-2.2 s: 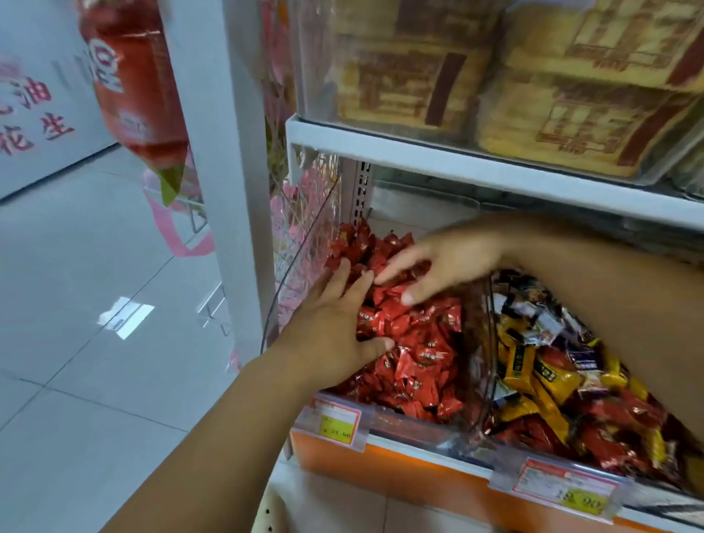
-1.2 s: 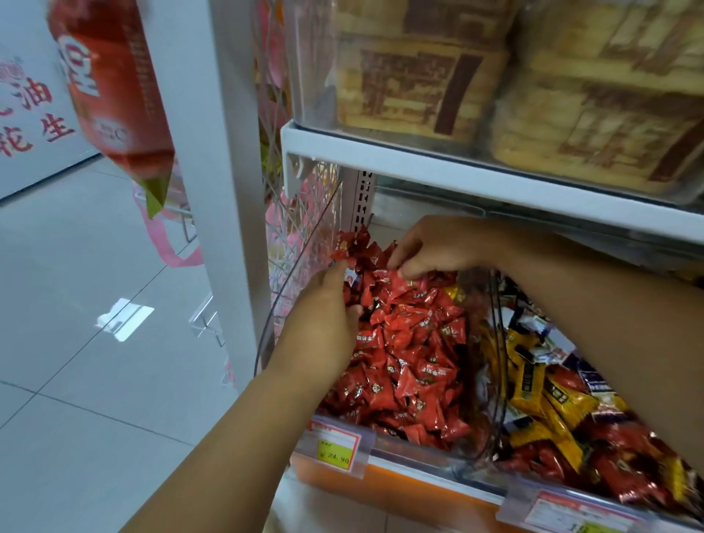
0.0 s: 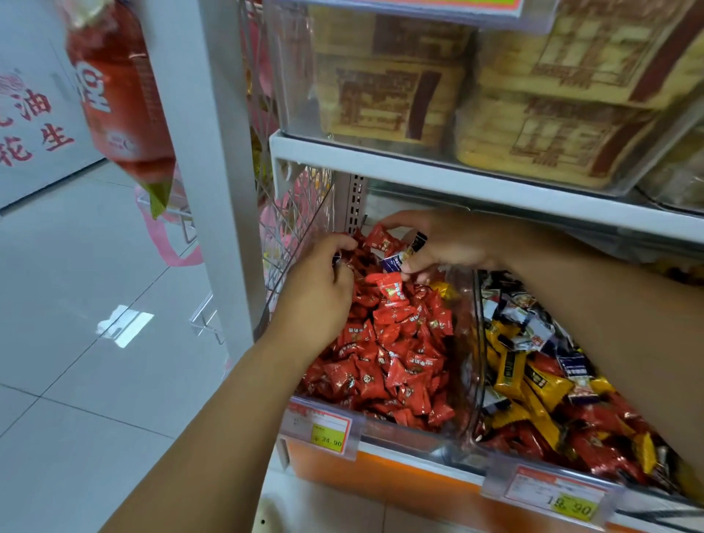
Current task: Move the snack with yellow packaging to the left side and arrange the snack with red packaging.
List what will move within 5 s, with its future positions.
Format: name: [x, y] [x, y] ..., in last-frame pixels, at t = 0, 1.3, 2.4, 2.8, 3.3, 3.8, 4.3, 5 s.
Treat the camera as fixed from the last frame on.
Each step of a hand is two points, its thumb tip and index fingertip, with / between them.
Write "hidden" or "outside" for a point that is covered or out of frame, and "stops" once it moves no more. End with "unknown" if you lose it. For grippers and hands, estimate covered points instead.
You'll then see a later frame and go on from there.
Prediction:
yellow wrapped candy: [442, 290] [442, 291] [504, 255] [569, 290] outside hidden hidden hidden
blue and white candy: [338, 260] hidden hidden [388, 312] [466, 317] [406, 288] [328, 316] hidden
blue and white candy: [398, 258] [372, 281] [387, 288] [412, 312] [490, 312] [420, 324] [338, 353] hidden
pile of red wrapped candies: [385, 346] [385, 346] [385, 346] [385, 346] [385, 346] [385, 346] [390, 345] [382, 331]
left hand: [341, 259]/[358, 240] [359, 264]/[367, 272] [371, 264]/[384, 280] [392, 278]/[386, 297] [480, 272]/[486, 288] [442, 289]/[439, 281] [341, 316]/[354, 298] [336, 344]/[349, 320]
right hand: [402, 273]/[375, 226] [442, 284]/[424, 277] [510, 274]/[511, 253] [572, 298]/[594, 287] outside [594, 299]/[569, 277] [372, 347]/[343, 287] [396, 314]/[364, 291]

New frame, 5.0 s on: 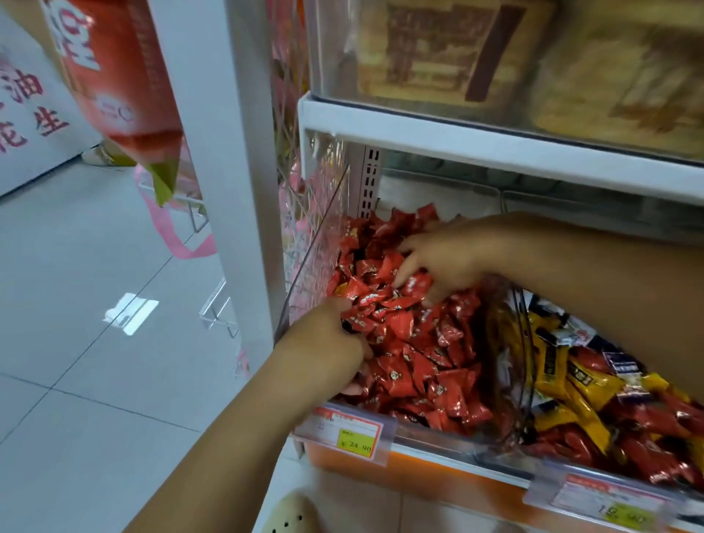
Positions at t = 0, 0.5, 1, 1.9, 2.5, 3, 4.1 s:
yellow wrapped candy: [341, 290] [341, 290] [341, 290] [359, 281] [472, 317] [587, 365] outside
blue and white candy: hidden hidden hidden [410, 294] [412, 299] [441, 278] [675, 314]
left hand: [360, 339]/[373, 314] [361, 337]/[360, 295] [357, 340]/[361, 298] [362, 336]/[366, 294] [374, 321]/[372, 286] [471, 293]/[472, 265] outside
right hand: [420, 305]/[384, 280] [384, 339]/[343, 273] [385, 287]/[362, 260] [375, 273]/[374, 270] [414, 317]/[410, 298] [462, 276]/[448, 286] outside

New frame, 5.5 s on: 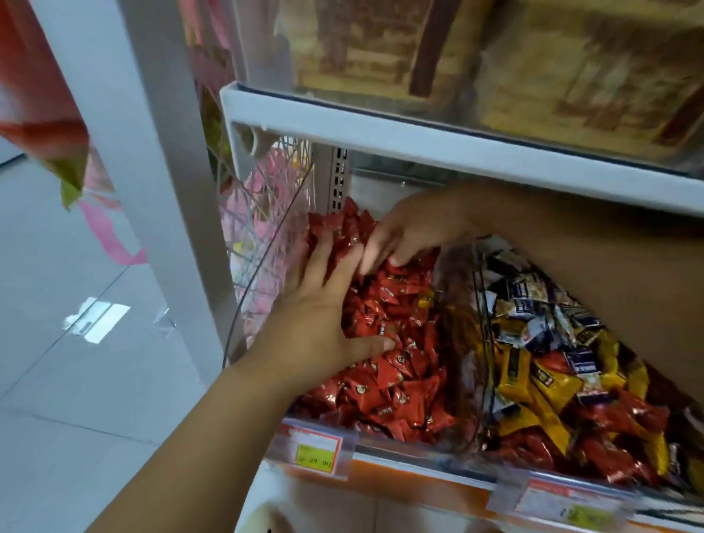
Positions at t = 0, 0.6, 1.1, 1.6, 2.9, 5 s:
yellow wrapped candy: [425, 301] [412, 288] [663, 270] hidden hidden hidden
pile of red wrapped candies: [380, 335] [376, 334] [343, 300] [343, 300] [380, 329] [379, 333]
left hand: [394, 342]/[363, 234] [380, 344]/[374, 294] [511, 315]/[505, 266] [655, 322]/[646, 265] [383, 363]/[351, 287] [383, 359]/[352, 311]
right hand: [394, 271]/[355, 277] [417, 281]/[385, 269] [648, 274]/[663, 274] outside [337, 231]/[331, 225] [382, 306]/[375, 259]

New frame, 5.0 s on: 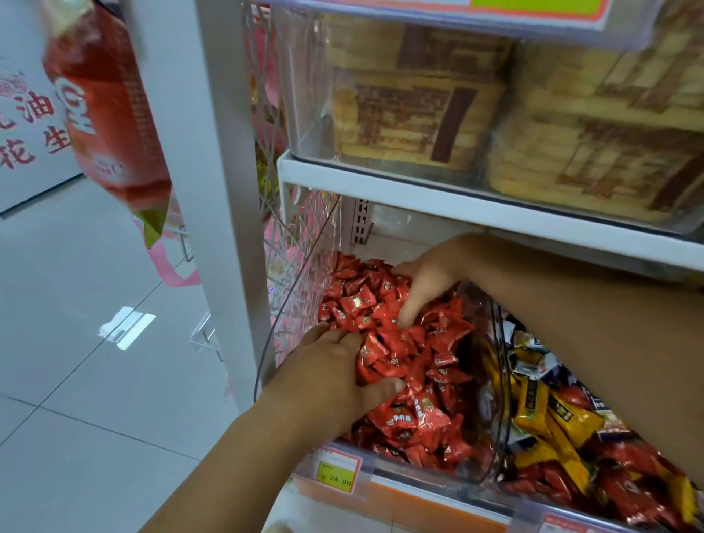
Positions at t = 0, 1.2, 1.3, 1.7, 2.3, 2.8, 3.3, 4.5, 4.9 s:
yellow wrapped candy: hidden hidden hidden hidden [384, 272] [351, 290] [345, 299] [339, 316] [317, 342]
left hand: [402, 384]/[373, 335] [392, 391]/[370, 362] [390, 395]/[364, 372] [386, 399]/[367, 365] [404, 387]/[378, 332] [355, 301]/[358, 288] [349, 305]/[354, 305] [341, 325]/[350, 312] [321, 355]/[330, 356]
right hand: [402, 331]/[396, 285] [405, 287]/[414, 288] [425, 335]/[415, 307] [414, 316]/[411, 300] [377, 276]/[370, 252] [416, 306]/[396, 288] [408, 310]/[390, 287] [404, 311]/[374, 257] [391, 396]/[331, 361]

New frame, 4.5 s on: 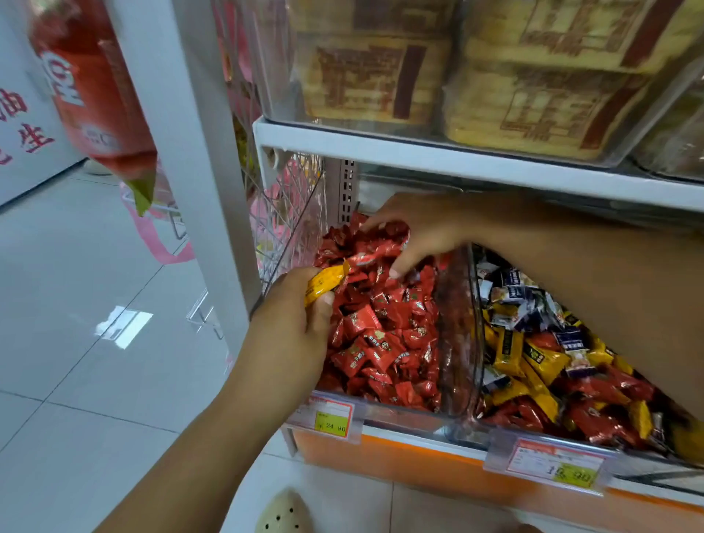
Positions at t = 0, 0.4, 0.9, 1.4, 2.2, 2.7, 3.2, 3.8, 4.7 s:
yellow wrapped candy: [326, 281] [305, 304] [277, 320] [315, 327] [323, 298] [325, 297] [337, 285] [348, 283] hidden
blue and white candy: hidden hidden hidden hidden [375, 280] [376, 302] [410, 287] [413, 228] [614, 296]
left hand: [327, 289]/[335, 277] [309, 315]/[318, 315] [284, 330]/[289, 330] [329, 332]/[320, 323] [324, 312]/[312, 305] [327, 312]/[315, 301] [348, 303]/[339, 296] [363, 297]/[367, 291] [627, 308]/[626, 250]
right hand: [388, 277]/[358, 229] [380, 357]/[324, 330] [355, 325]/[317, 320] [417, 311]/[393, 296] [379, 263]/[368, 223] [375, 320]/[372, 288] [419, 268]/[385, 268] [415, 231]/[407, 211] outside

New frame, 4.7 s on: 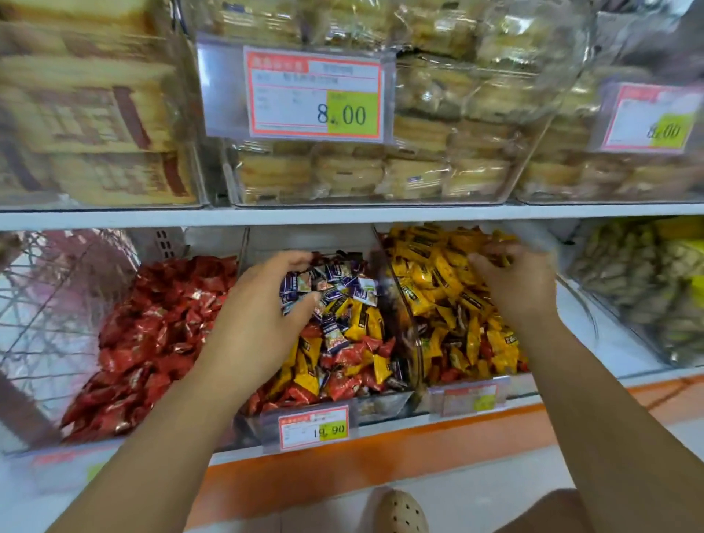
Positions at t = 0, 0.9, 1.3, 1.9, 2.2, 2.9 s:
pile of red wrapped candies: [154, 335] hidden hidden [203, 341] [201, 345] [193, 327]
left hand: [320, 292]/[314, 250] [71, 451]/[104, 412] [66, 462]/[94, 426] [52, 460]/[75, 424] [55, 463]/[76, 427] [26, 453]/[43, 428]

